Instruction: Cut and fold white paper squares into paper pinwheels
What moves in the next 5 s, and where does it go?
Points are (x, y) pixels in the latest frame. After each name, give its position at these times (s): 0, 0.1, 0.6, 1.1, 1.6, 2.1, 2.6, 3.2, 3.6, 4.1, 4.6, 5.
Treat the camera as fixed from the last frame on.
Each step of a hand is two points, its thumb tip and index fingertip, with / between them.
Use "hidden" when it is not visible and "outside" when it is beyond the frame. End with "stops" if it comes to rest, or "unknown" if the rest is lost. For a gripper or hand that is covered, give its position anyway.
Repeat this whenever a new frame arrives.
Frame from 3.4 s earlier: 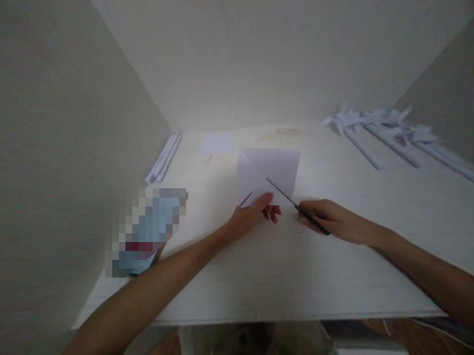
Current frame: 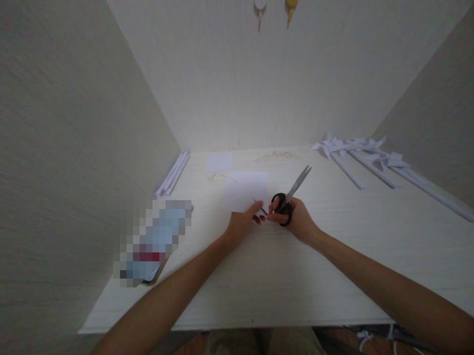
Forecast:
white paper square with diagonal slits: (247, 191) (247, 191) (249, 194) (250, 194) (252, 195) (251, 196) (232, 187) (224, 184) stops
black-handled scissors: (287, 199) (287, 199) (288, 198) (288, 198) (289, 199) (289, 198) (280, 199) (273, 216) stops
left hand: (262, 201)/(262, 210) (263, 201)/(262, 211) (264, 205)/(262, 215) (266, 206)/(264, 215) (266, 206)/(266, 216) (266, 206)/(265, 217) (247, 191)/(248, 196) (240, 187)/(245, 192) stops
right hand: (267, 219)/(275, 210) (266, 219)/(275, 210) (266, 215)/(275, 211) (266, 213)/(275, 211) (267, 213)/(276, 211) (267, 214)/(276, 210) (270, 213)/(273, 213) (268, 224)/(283, 233) stops

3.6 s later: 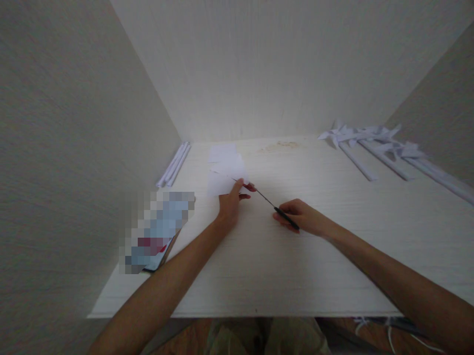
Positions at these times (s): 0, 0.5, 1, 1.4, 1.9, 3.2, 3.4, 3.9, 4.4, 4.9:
white paper square with diagonal slits: (226, 175) (227, 175) (227, 175) (227, 175) (225, 176) (271, 187) (267, 184) (265, 181) (262, 184) (253, 180)
black-handled scissors: (276, 209) (276, 210) (276, 210) (276, 210) (280, 198) (311, 176) (313, 176) (301, 181) (299, 180) (291, 189)
left hand: (244, 179)/(247, 183) (244, 179)/(247, 184) (244, 179)/(247, 183) (244, 180)/(246, 184) (242, 178)/(244, 182) (269, 202)/(269, 200) (269, 198)/(269, 200) (268, 195)/(266, 198) (272, 200)/(266, 204) (265, 193)/(261, 202)
right hand: (270, 217)/(286, 226) (270, 217)/(286, 226) (269, 217)/(286, 227) (270, 217)/(289, 226) (270, 210)/(284, 217) (290, 185)/(297, 187) (293, 181)/(299, 188) (280, 194)/(288, 196) (280, 195)/(286, 197) (272, 213)/(278, 206)

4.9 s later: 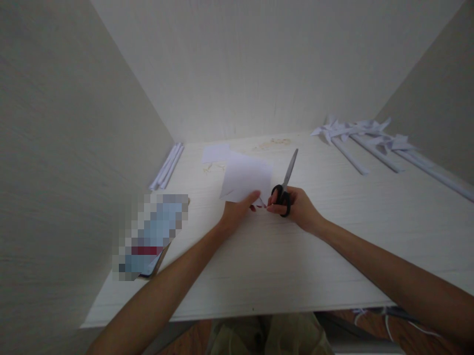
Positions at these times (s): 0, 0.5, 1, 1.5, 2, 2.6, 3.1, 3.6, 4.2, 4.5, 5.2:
white paper square with diagonal slits: (247, 178) (248, 179) (252, 181) (252, 182) (247, 182) (217, 176) (217, 178) (218, 177) (218, 176) (218, 176) (234, 177)
black-handled scissors: (285, 186) (287, 187) (288, 185) (288, 185) (286, 182) (267, 204) (267, 205) (267, 205) (267, 205) (267, 205) (286, 181)
left hand: (259, 192)/(255, 200) (260, 192)/(256, 203) (262, 194)/(257, 207) (264, 197)/(260, 205) (259, 193)/(256, 201) (234, 178)/(235, 177) (234, 178)/(236, 179) (235, 178)/(237, 179) (235, 178)/(235, 178) (234, 178)/(235, 178) (250, 183)/(248, 183)
right hand: (267, 211)/(273, 203) (266, 210)/(274, 203) (266, 204)/(275, 202) (266, 204)/(277, 201) (269, 196)/(274, 198) (265, 211)/(273, 222) (265, 212)/(272, 222) (265, 212)/(272, 223) (264, 212)/(272, 223) (264, 212)/(273, 222) (269, 196)/(276, 198)

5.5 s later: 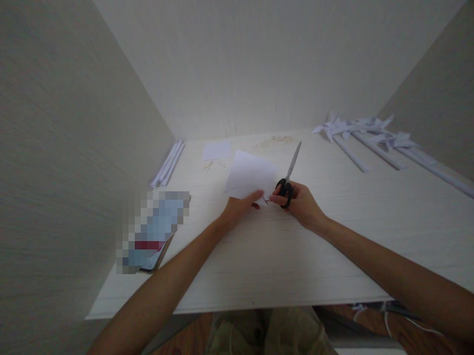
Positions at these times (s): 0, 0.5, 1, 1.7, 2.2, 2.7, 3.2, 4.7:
white paper square with diagonal slits: (250, 177) (256, 181) (261, 178) (261, 186) (255, 176) (255, 184) (248, 179) (252, 180)
black-handled scissors: (287, 179) (291, 177) (301, 171) (303, 170) (298, 175) (295, 175) (292, 178) (287, 184)
left hand: (263, 191)/(262, 196) (257, 187)/(257, 188) (252, 184)/(252, 184) (264, 199)/(260, 193) (263, 190)/(257, 191) (264, 195)/(258, 197) (260, 190)/(255, 199) (264, 193)/(259, 203)
right hand: (269, 198)/(277, 197) (274, 194)/(280, 191) (282, 187)/(288, 184) (285, 179)/(292, 182) (275, 190)/(283, 188) (275, 193)/(282, 191) (270, 197)/(278, 194) (265, 201)/(275, 200)

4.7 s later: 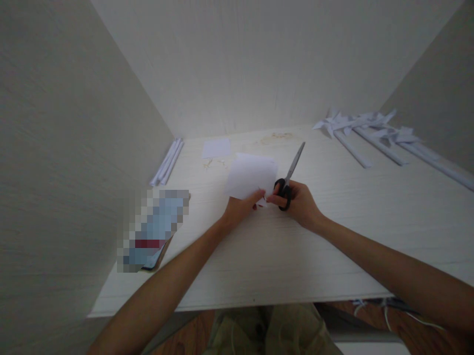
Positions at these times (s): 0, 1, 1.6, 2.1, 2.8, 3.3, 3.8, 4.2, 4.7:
white paper square with diagonal slits: (252, 177) (219, 171) (219, 171) (219, 171) (219, 172) (220, 172) (219, 171) (228, 170) (232, 170)
black-handled scissors: (287, 180) (269, 195) (267, 202) (268, 202) (268, 202) (268, 202) (270, 192) (289, 173) (291, 172)
left hand: (264, 191)/(259, 200) (235, 173)/(239, 175) (235, 173)/(237, 176) (235, 174)/(238, 176) (235, 174)/(237, 175) (235, 175)/(237, 176) (234, 174)/(236, 175) (244, 176)/(245, 180) (248, 178)/(250, 182)
right hand: (266, 198)/(275, 197) (264, 210)/(273, 212) (262, 211)/(275, 217) (262, 210)/(274, 217) (262, 209)/(276, 218) (262, 211)/(276, 217) (264, 209)/(274, 208) (276, 193)/(279, 189) (279, 194)/(281, 188)

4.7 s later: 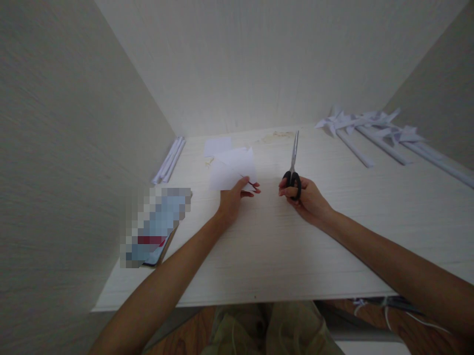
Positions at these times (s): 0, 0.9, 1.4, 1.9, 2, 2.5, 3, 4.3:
white paper square with diagonal slits: (233, 169) (252, 175) (266, 185) (270, 197) (270, 192) (259, 177) (259, 182) (249, 173)
black-handled scissors: (293, 171) (296, 172) (300, 167) (294, 169) (296, 167) (293, 173) (292, 174) (288, 179)
left hand: (250, 177)/(251, 180) (267, 188)/(270, 194) (247, 173)/(258, 179) (268, 209)/(269, 200) (268, 203)/(267, 196) (266, 187)/(260, 189) (267, 192)/(264, 196) (260, 184)/(258, 195)
right hand: (281, 192)/(282, 187) (276, 187)/(279, 184) (282, 185)/(296, 187) (280, 186)/(285, 183) (285, 178)/(289, 181) (273, 190)/(283, 190) (275, 189)/(283, 191) (269, 203)/(273, 191)

